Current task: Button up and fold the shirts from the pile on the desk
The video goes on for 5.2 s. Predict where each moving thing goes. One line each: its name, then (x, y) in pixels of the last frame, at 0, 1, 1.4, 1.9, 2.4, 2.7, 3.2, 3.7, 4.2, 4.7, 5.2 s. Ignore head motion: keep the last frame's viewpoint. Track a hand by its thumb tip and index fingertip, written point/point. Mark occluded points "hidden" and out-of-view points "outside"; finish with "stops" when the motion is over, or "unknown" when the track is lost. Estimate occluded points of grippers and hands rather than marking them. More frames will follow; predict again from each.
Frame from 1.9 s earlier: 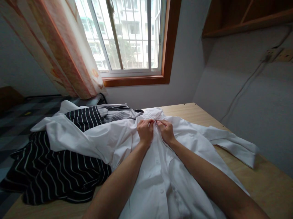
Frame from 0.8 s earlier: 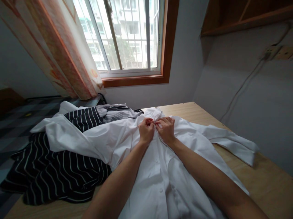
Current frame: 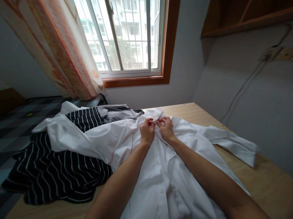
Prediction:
left hand: (154, 123)/(154, 121) (152, 124)/(155, 114) (146, 121)/(147, 117) (148, 120)/(146, 114) (149, 120)/(149, 121) (151, 121)/(150, 121) (152, 119)/(152, 119) (151, 119)/(150, 116) (149, 120)/(148, 116) (145, 129)/(142, 129) (142, 139)/(144, 129)
right hand: (157, 122)/(157, 123) (167, 129)/(164, 130) (165, 122)/(168, 119) (166, 118)/(167, 123) (171, 119)/(172, 121) (171, 119)/(172, 119) (166, 121)/(166, 120) (169, 117)/(167, 121) (168, 118)/(170, 118) (169, 120)/(173, 124) (176, 132)/(171, 129)

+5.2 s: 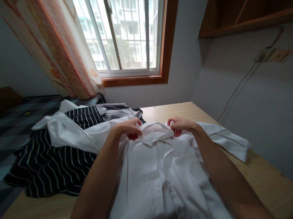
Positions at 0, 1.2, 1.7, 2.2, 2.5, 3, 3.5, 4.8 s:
left hand: (140, 136)/(142, 127) (157, 125)/(156, 118) (157, 125)/(157, 129) (160, 123)/(158, 119) (161, 126)/(158, 123) (158, 124)/(155, 123) (161, 126)/(156, 129) (146, 110)/(143, 114)
right hand: (173, 130)/(168, 127) (172, 119)/(167, 116) (169, 118)/(171, 119) (169, 120)/(169, 120) (169, 119)/(165, 116) (170, 117)/(169, 118) (166, 112)/(168, 109) (162, 108)/(163, 111)

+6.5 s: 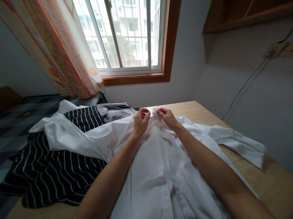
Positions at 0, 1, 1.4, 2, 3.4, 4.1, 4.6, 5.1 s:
left hand: (150, 114)/(152, 113) (153, 117)/(154, 119) (145, 116)/(148, 119) (152, 118)/(150, 119) (150, 124)/(151, 126) (146, 124)/(148, 116) (148, 113)/(147, 107) (156, 126)/(154, 118)
right hand: (156, 111)/(156, 114) (154, 111)/(154, 114) (154, 111)/(153, 114) (165, 109)/(167, 103) (171, 125)/(168, 125) (171, 118)/(172, 119) (165, 111)/(166, 105) (162, 124)/(164, 116)

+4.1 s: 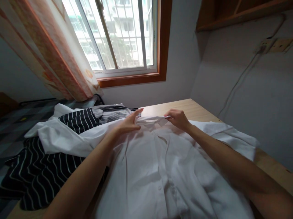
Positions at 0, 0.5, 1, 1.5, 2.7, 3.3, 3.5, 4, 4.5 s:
left hand: (141, 124)/(142, 117) (143, 114)/(143, 108) (151, 125)/(150, 118) (151, 132)/(151, 130) (153, 131)/(153, 132) (154, 132)/(153, 129) stops
right hand: (165, 117)/(166, 118) (160, 110)/(161, 104) (158, 123)/(160, 116) (157, 131)/(155, 131) (156, 131)/(154, 131) (157, 130)/(155, 130) (157, 131)/(154, 130) (157, 130)/(155, 129) (157, 132)/(154, 132)

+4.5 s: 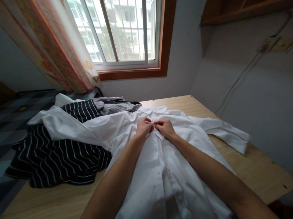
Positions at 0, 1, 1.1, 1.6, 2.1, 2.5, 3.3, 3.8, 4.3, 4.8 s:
white button-up shirt: (158, 158) (159, 157) (159, 157) (158, 158) (160, 158) (161, 152) (164, 152) (163, 149) stops
left hand: (154, 125)/(151, 122) (153, 125)/(151, 123) (153, 125)/(151, 124) (152, 125)/(152, 125) (158, 125)/(156, 116) (160, 121)/(154, 114) (161, 140)/(155, 127) (154, 127)/(153, 120) (151, 124)/(151, 121) (153, 126)/(153, 127)
right hand: (156, 125)/(152, 124) (155, 124)/(154, 123) (155, 125)/(154, 124) (155, 123)/(155, 125) (167, 122)/(166, 117) (168, 119)/(171, 112) (167, 116)/(167, 110) (158, 131)/(157, 121) (159, 124)/(159, 121) (155, 127)/(157, 125)

